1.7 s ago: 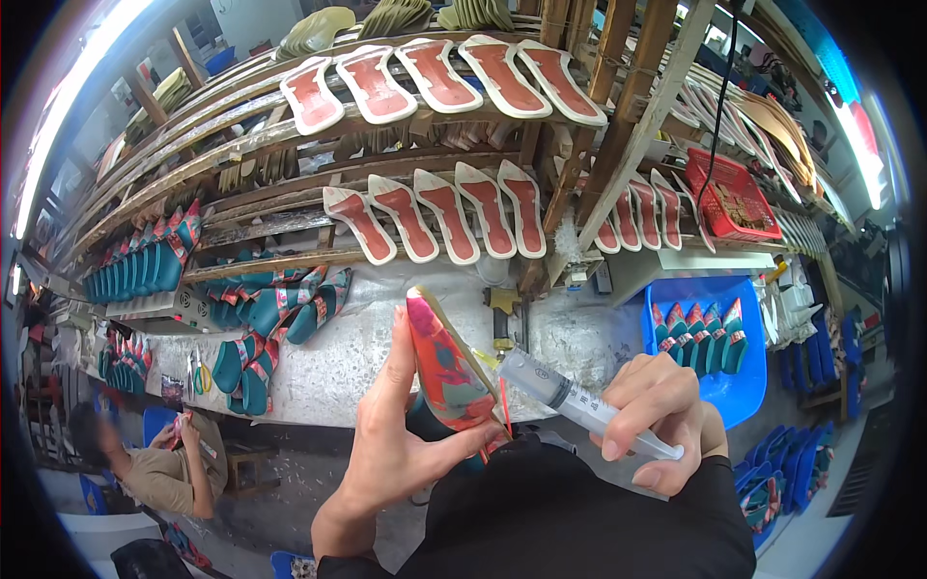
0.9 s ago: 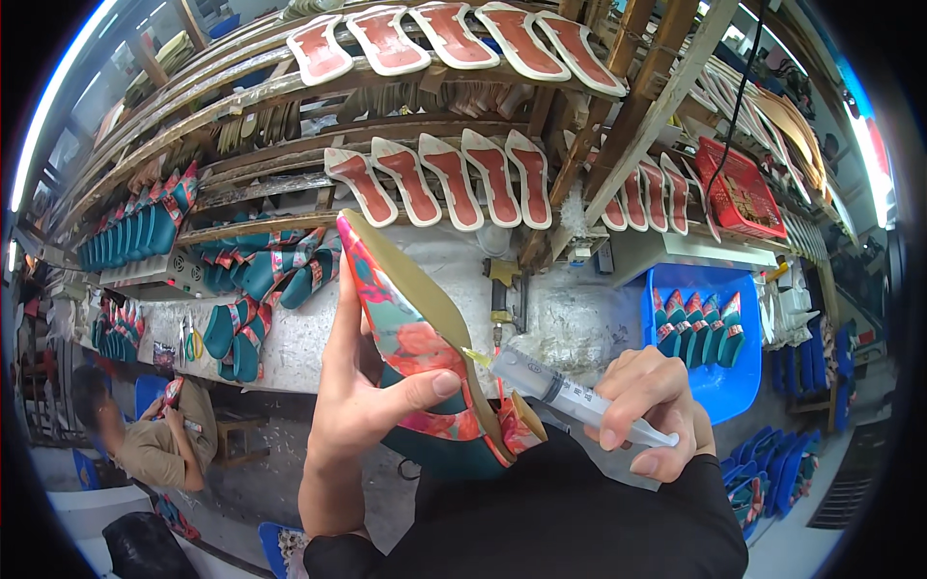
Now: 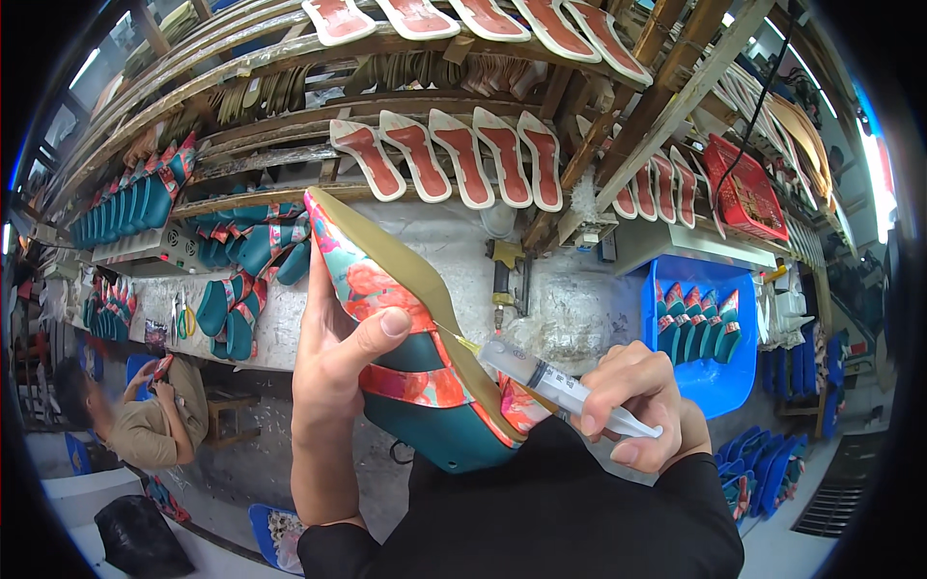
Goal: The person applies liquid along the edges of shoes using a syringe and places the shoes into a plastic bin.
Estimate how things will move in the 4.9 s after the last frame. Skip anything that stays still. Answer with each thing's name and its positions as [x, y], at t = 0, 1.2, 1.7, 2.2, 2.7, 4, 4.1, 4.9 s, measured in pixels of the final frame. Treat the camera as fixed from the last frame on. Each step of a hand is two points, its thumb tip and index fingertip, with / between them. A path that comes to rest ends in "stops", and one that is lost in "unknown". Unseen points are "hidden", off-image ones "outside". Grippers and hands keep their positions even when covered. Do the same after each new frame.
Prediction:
clear plastic syringe: [558, 388] [532, 422] [559, 446] [760, 402] [761, 427] [509, 284] [478, 276] [392, 284]
floral shoe on teal last: [413, 347] [370, 354] [394, 361] [647, 347] [672, 383] [679, 379] stops
floral shoe on teal last: [220, 303] [220, 303] [220, 303] [220, 303] [220, 303] [220, 303] [223, 295] [228, 330]
left hand: [411, 313]/[353, 220] [357, 329]/[306, 233] [389, 332]/[345, 242] [690, 335]/[653, 253] [679, 395]/[703, 378] [263, 330]/[250, 331] [223, 319]/[201, 321] [213, 358]/[206, 353]
right hand: [615, 453]/[583, 428] [603, 476]/[567, 453] [631, 495]/[593, 477] [791, 443]/[775, 416] [768, 460]/[760, 436] [563, 315]/[535, 284] [521, 310]/[500, 278] [403, 327]/[391, 292]

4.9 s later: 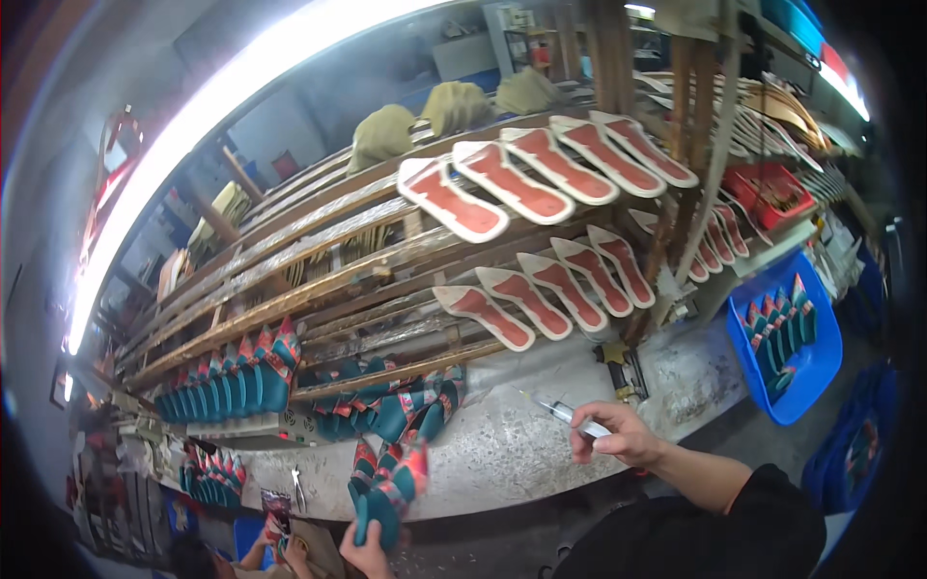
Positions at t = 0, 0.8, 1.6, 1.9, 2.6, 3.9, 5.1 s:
clear plastic syringe: [574, 418] [815, 293] [853, 340] [859, 377] [843, 397] [797, 436] [770, 451]
floral shoe on teal last: [391, 496] [769, 397] [768, 385] [818, 403] [794, 432] [680, 478] [668, 468]
left hand: [378, 523]/[367, 520] [685, 461]/[659, 447] [775, 435]/[761, 399] [792, 432]/[809, 411] [769, 461]/[790, 441] [705, 497]/[690, 475] [678, 503]/[667, 466]
right hand: [595, 446]/[573, 424] [832, 343]/[816, 313] [881, 367]/[871, 354] unknown

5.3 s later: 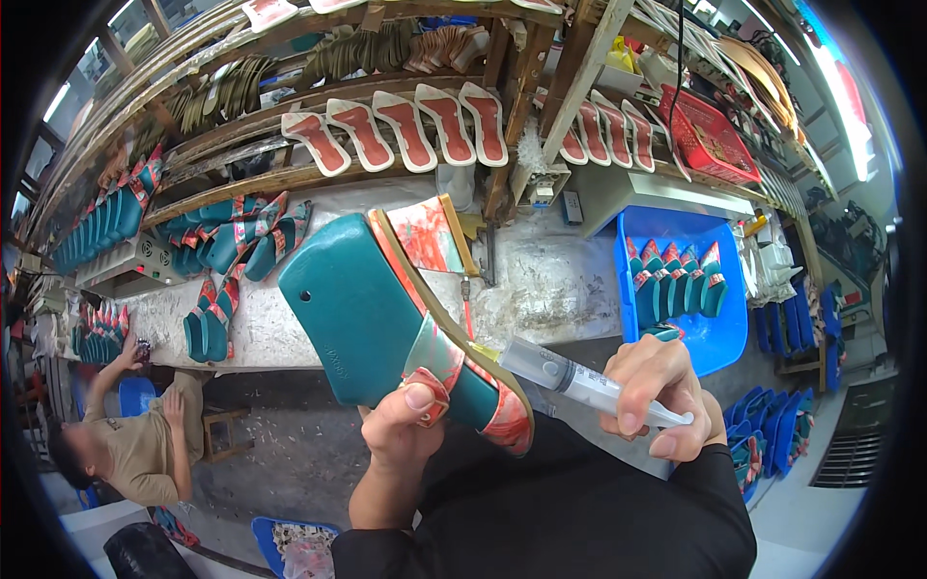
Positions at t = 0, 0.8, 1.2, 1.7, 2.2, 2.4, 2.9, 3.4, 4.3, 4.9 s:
clear plastic syringe: [582, 382] [587, 395] [590, 396] [651, 385] [770, 365] [790, 360] [799, 360] [763, 345] [602, 184] [619, 135]
floral shoe on teal last: [403, 326] [386, 318] [376, 306] [436, 262] [700, 252] [742, 261] [744, 260] [607, 237] [514, 262] [517, 264]
left hand: [409, 390]/[426, 317] [392, 383]/[406, 304] [386, 371]/[395, 293] [436, 327]/[445, 261] [704, 264]/[691, 234] [744, 250]/[735, 227] [744, 232]/[741, 217] [577, 208]/[572, 182] [492, 311]/[520, 290] [542, 301]/[482, 197]
right hand: [656, 450]/[622, 428] [659, 452]/[626, 436] [663, 452]/[629, 435] [712, 437]/[690, 419] [793, 406]/[790, 387] [807, 397]/[806, 378] [814, 392]/[813, 376] [791, 378]/[785, 366] [551, 240]/[577, 193] [598, 254]/[612, 168]

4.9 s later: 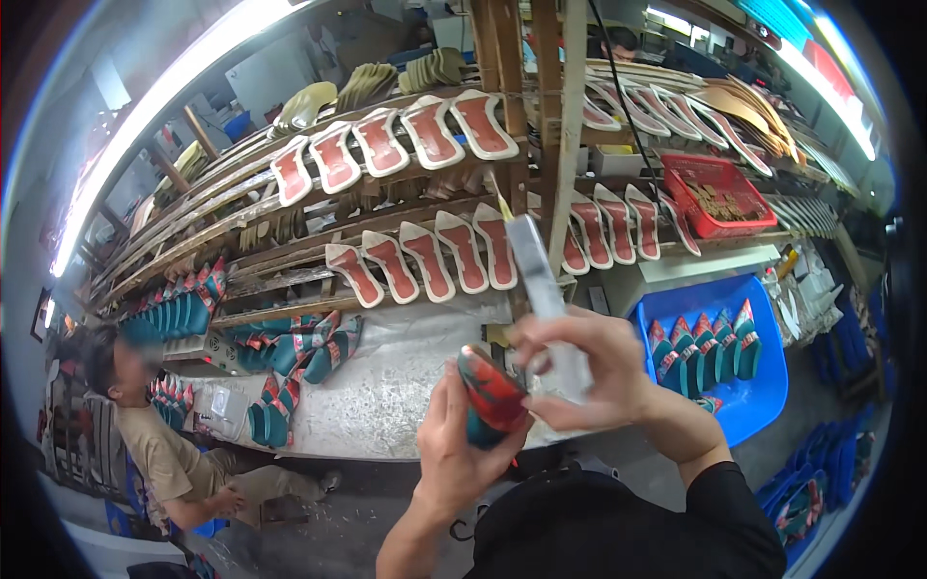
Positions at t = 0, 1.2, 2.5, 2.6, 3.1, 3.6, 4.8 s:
clear plastic syringe: [545, 297] [556, 435] [535, 435] [534, 438] [522, 447] [516, 454] [489, 451]
floral shoe on teal last: [490, 398] [454, 421] [415, 422] [414, 421] [392, 434] [382, 439] [343, 428]
left hand: [520, 421]/[453, 355] [499, 467]/[413, 372] [463, 460]/[374, 357] [457, 461]/[373, 358] [412, 460]/[366, 360] [374, 446]/[345, 365] [342, 429]/[305, 364]
right hand: [534, 395]/[531, 334] [608, 502]/[574, 487] [602, 492]/[566, 472] [601, 494]/[565, 476] [594, 500]/[553, 483] [585, 506]/[543, 488] [558, 500]/[521, 482]

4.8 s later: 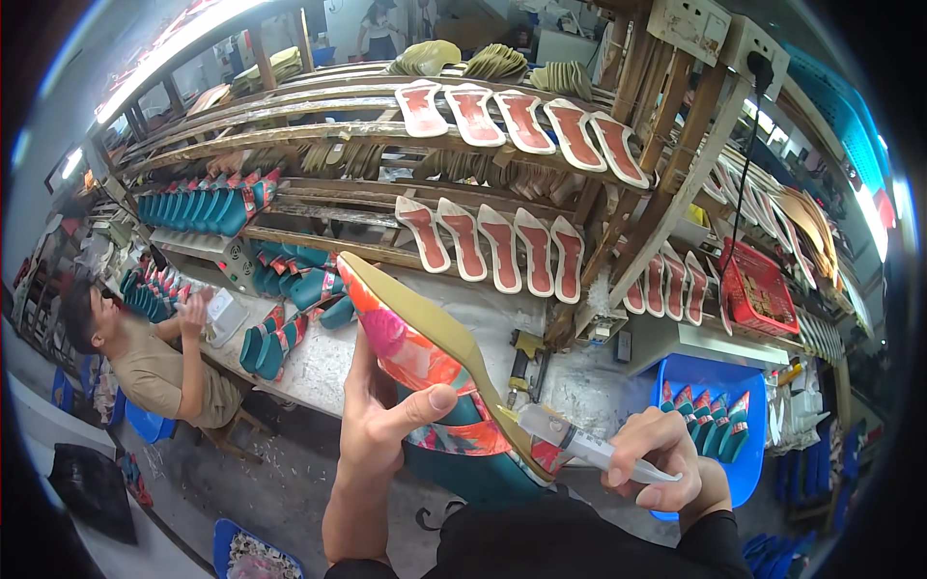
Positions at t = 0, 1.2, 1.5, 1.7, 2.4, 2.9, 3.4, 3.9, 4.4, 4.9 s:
clear plastic syringe: [585, 444] [730, 478] [779, 486] [793, 488] [737, 483] [756, 456] [776, 468] [784, 443] [676, 418] [525, 366]
floral shoe on teal last: [442, 388] [656, 399] [752, 426] [770, 434] [722, 491] [735, 473] [711, 480] [730, 470] [719, 474] [719, 474]
left hand: [454, 389]/[407, 305] [685, 385]/[626, 305] [776, 417]/[749, 364] [789, 420]/[772, 378] [707, 472]/[698, 481] [728, 487]/[735, 468] [710, 492]/[713, 472] [720, 487]/[729, 465] [410, 408]/[401, 401] [272, 350]/[271, 352]
right hand: [638, 500]/[611, 478] [760, 510]/[745, 497] [794, 510]/[787, 500] [806, 510]/[797, 499] [736, 500]/[738, 490] [749, 480]/[757, 465] [758, 490]/[772, 472] [783, 470]/[782, 448] [682, 451]/[678, 417] [520, 410]/[526, 378]

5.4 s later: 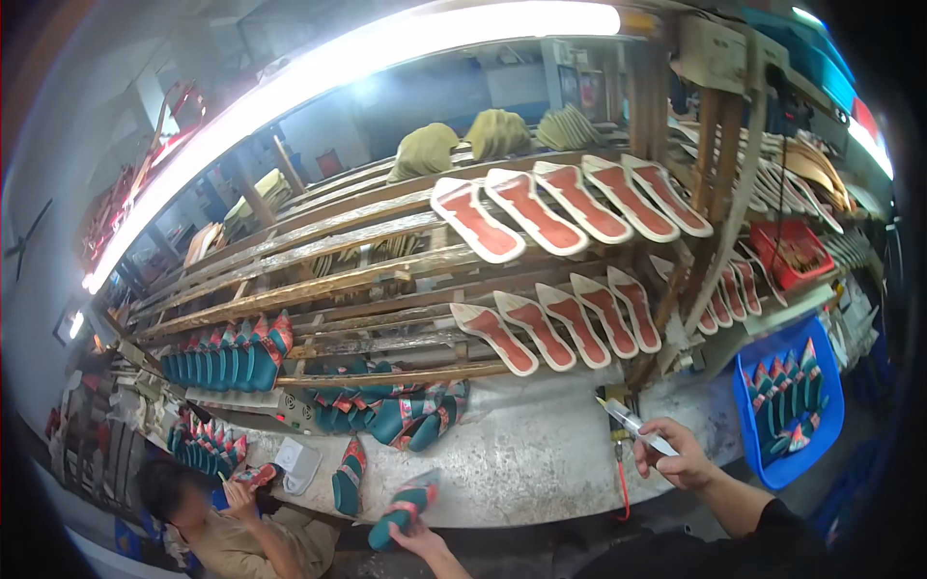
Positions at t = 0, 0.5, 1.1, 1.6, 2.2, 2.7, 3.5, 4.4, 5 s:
clear plastic syringe: [640, 430] [752, 397] [817, 427] [803, 434] [797, 436] [787, 443] [754, 439] [758, 455] [763, 461]
floral shoe on teal last: [404, 511] [572, 492] [744, 464] [718, 483] [689, 505] [645, 517] [639, 468] [638, 463] [631, 469]
left hand: [389, 526]/[394, 513] [573, 515]/[561, 485] [720, 492]/[740, 470] [700, 512]/[731, 492] [649, 527]/[669, 506] [643, 513]/[631, 497] [661, 516]/[638, 458] [647, 514]/[629, 443] [635, 522]/[620, 449]
right hand: [658, 469]/[645, 431] [798, 445]/[765, 407] [859, 428]/[846, 424] [846, 430]/[830, 432] [842, 429]/[828, 430] [831, 448]/[819, 445] [796, 469]/[786, 452] [804, 475]/[791, 465] [809, 473]/[794, 466]

